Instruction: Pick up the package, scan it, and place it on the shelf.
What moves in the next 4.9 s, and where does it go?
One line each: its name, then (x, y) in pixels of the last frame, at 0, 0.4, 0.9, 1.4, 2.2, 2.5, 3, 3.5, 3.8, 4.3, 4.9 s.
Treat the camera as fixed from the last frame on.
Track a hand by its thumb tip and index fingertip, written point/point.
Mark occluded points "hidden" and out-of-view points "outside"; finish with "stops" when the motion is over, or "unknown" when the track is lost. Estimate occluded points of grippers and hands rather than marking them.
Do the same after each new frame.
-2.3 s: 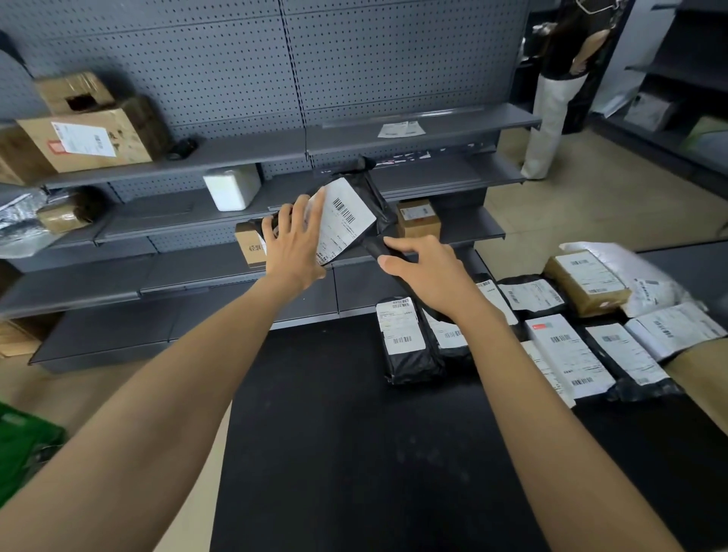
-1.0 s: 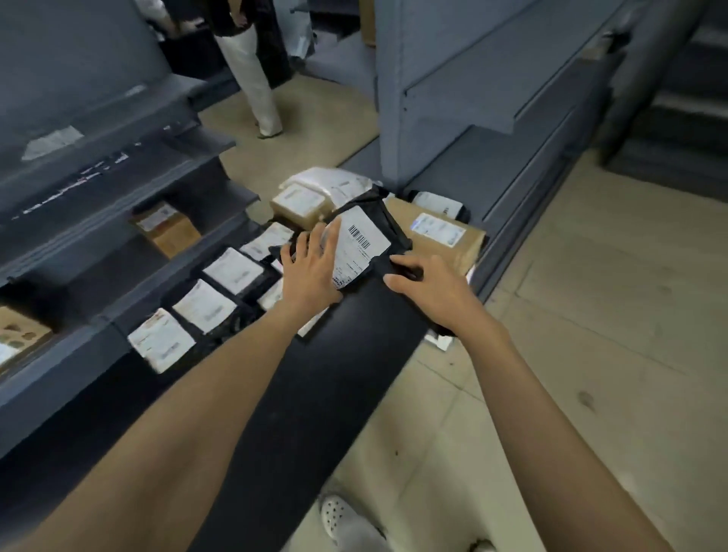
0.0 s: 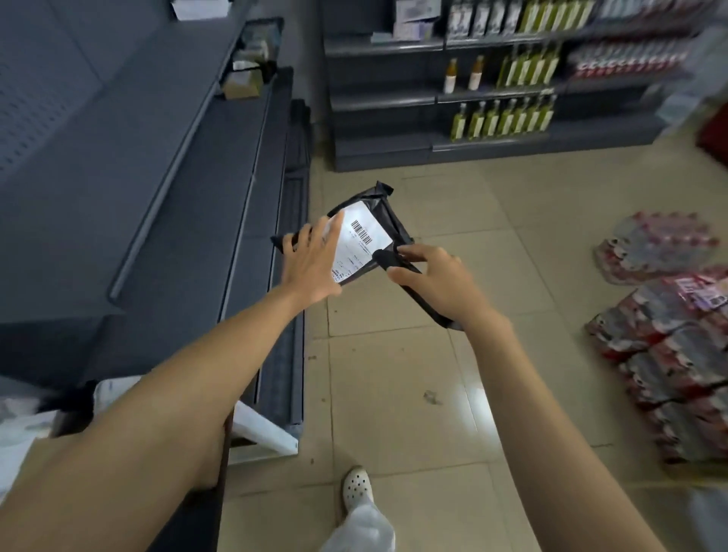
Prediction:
black handheld scanner: (409, 282) (382, 173) (368, 77) (321, 46) (272, 64) (267, 68) (270, 59) (277, 56) (291, 55) (330, 70) (331, 146)
small black mailer bag with white label: (356, 237) (351, 149) (337, 75) (295, 56) (259, 78) (251, 87) (248, 80) (249, 71) (249, 71) hidden hidden
left hand: (336, 295)/(337, 215) (339, 199)/(338, 134) (335, 116)/(323, 68) (303, 88)/(285, 52) (279, 99)/(250, 90) (269, 102)/(245, 102) (256, 87)/(235, 94) (285, 90)/(268, 88) (308, 91)/(294, 89) (362, 110)/(354, 108) (377, 190)/(372, 197)
right hand: (389, 269)/(394, 249) (369, 161)/(373, 157) (358, 67)/(361, 68) (312, 40)/(314, 42) (272, 62)/(265, 68) (269, 68)/(262, 73) (271, 59)/(265, 65) (281, 54)/(270, 61) (297, 52)/(285, 58) (340, 65)/(329, 74) (342, 138)/(330, 154)

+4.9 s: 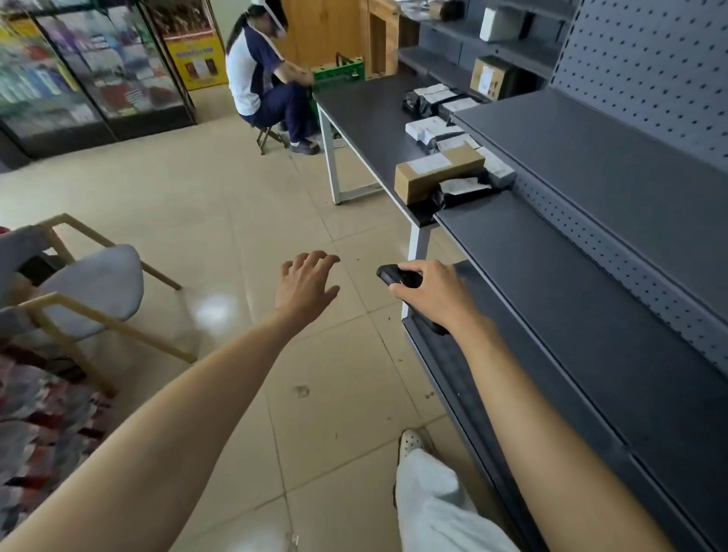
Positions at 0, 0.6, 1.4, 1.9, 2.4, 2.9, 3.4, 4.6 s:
black handheld scanner: (405, 281) (359, 124) (374, 70) (415, 86) (424, 83) (414, 83) (403, 71) (379, 34)
black plastic parcel with white label: (421, 100) (421, 100) (421, 100) (421, 100) (421, 100) (426, 94) (407, 89) (412, 39)
left hand: (336, 287)/(335, 258) (317, 140)/(315, 122) (355, 88)/(360, 76) (393, 99)/(400, 90) (412, 105)/(422, 90) (407, 104)/(421, 92) (391, 97)/(402, 79) (380, 55)/(397, 16)
right hand: (392, 284)/(397, 263) (350, 123)/(354, 114) (366, 67)/(374, 66) (407, 81)/(414, 84) (419, 79)/(427, 83) (410, 79)/(421, 83) (399, 67)/(409, 70) (376, 30)/(378, 35)

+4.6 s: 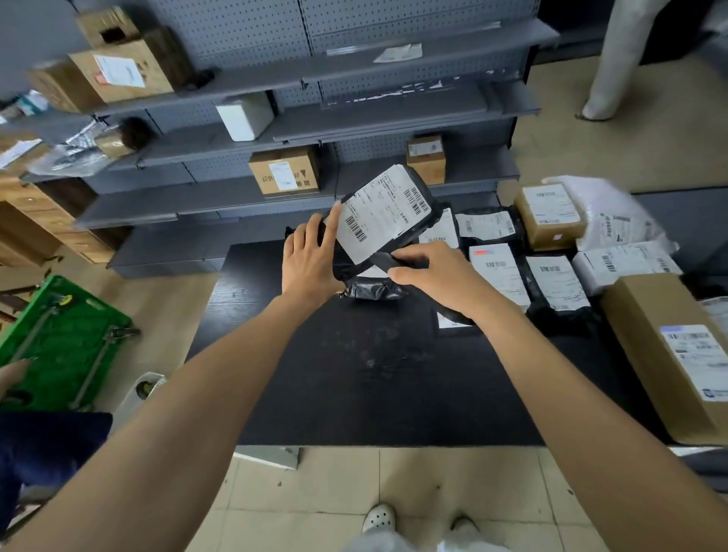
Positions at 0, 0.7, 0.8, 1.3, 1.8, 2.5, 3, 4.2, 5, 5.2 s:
black handheld scanner: (403, 270) (346, 258) (340, 259) (349, 285) (602, 426) hidden hidden hidden outside outside
black plastic parcel with white label: (380, 216) (338, 208) (332, 207) (338, 232) (609, 354) hidden hidden hidden outside outside
left hand: (344, 286)/(332, 205) (309, 281)/(291, 194) (305, 282)/(287, 195) (314, 295)/(301, 213) (516, 396)/(557, 305) outside unknown
right hand: (391, 270)/(388, 273) (336, 262)/(332, 259) (330, 263)/(325, 256) (330, 283)/(347, 261) (576, 406)/(595, 383) unknown

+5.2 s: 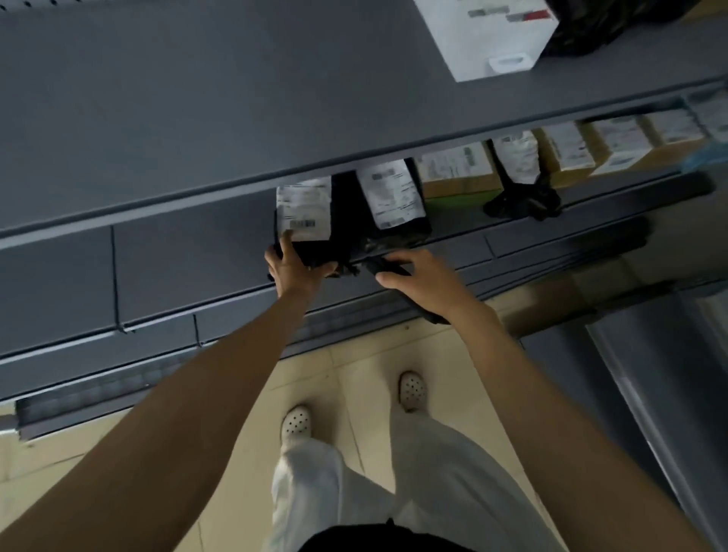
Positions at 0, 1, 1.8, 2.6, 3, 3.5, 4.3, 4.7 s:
black handheld scanner: (394, 277) (184, 406) outside hidden hidden outside outside outside
black plastic parcel with white label: (309, 219) (330, 190) stops
left hand: (333, 266)/(296, 234) (102, 483)/(42, 457) unknown
right hand: (377, 274)/(382, 258) (157, 433)/(148, 387) unknown

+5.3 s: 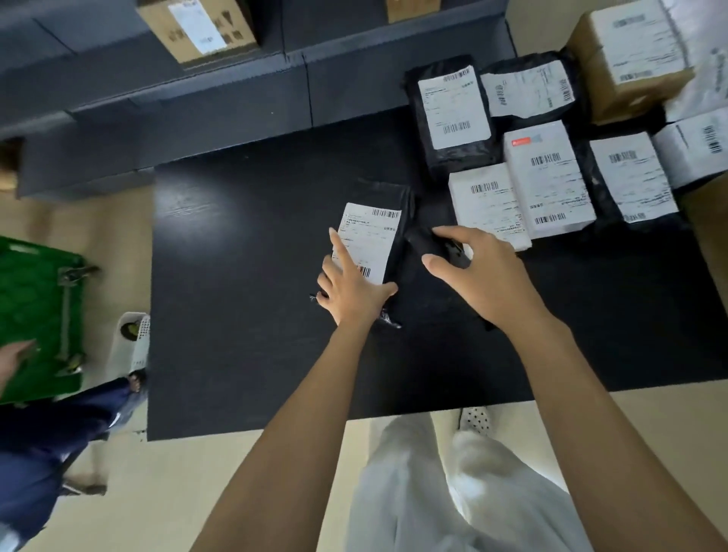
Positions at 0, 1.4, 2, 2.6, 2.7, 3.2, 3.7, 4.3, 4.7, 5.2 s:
black handheld scanner: (446, 254) (341, 378) outside hidden hidden hidden hidden hidden outside outside
long black plastic parcel with white label: (369, 245) (246, 220) outside outside outside hidden outside outside outside outside
left hand: (393, 291)/(328, 234) (230, 300)/(159, 194) (643, 437)/outside outside outside unknown
right hand: (425, 255)/(434, 226) (306, 392)/(324, 312) outside unknown

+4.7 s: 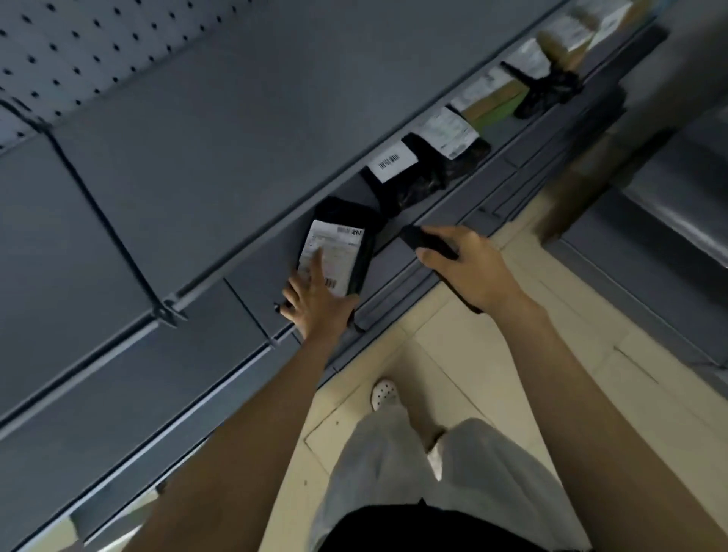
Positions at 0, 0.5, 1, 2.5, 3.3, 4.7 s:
black handheld scanner: (432, 250) (437, 215) (476, 190) outside outside outside
long black plastic parcel with white label: (334, 255) (339, 233) (371, 197) hidden hidden hidden
left hand: (354, 298)/(315, 251) (376, 238)/(322, 227) (406, 207)/(357, 205) outside outside outside
right hand: (416, 248)/(418, 228) (427, 221)/(414, 209) (471, 196)/(453, 185) outside outside outside

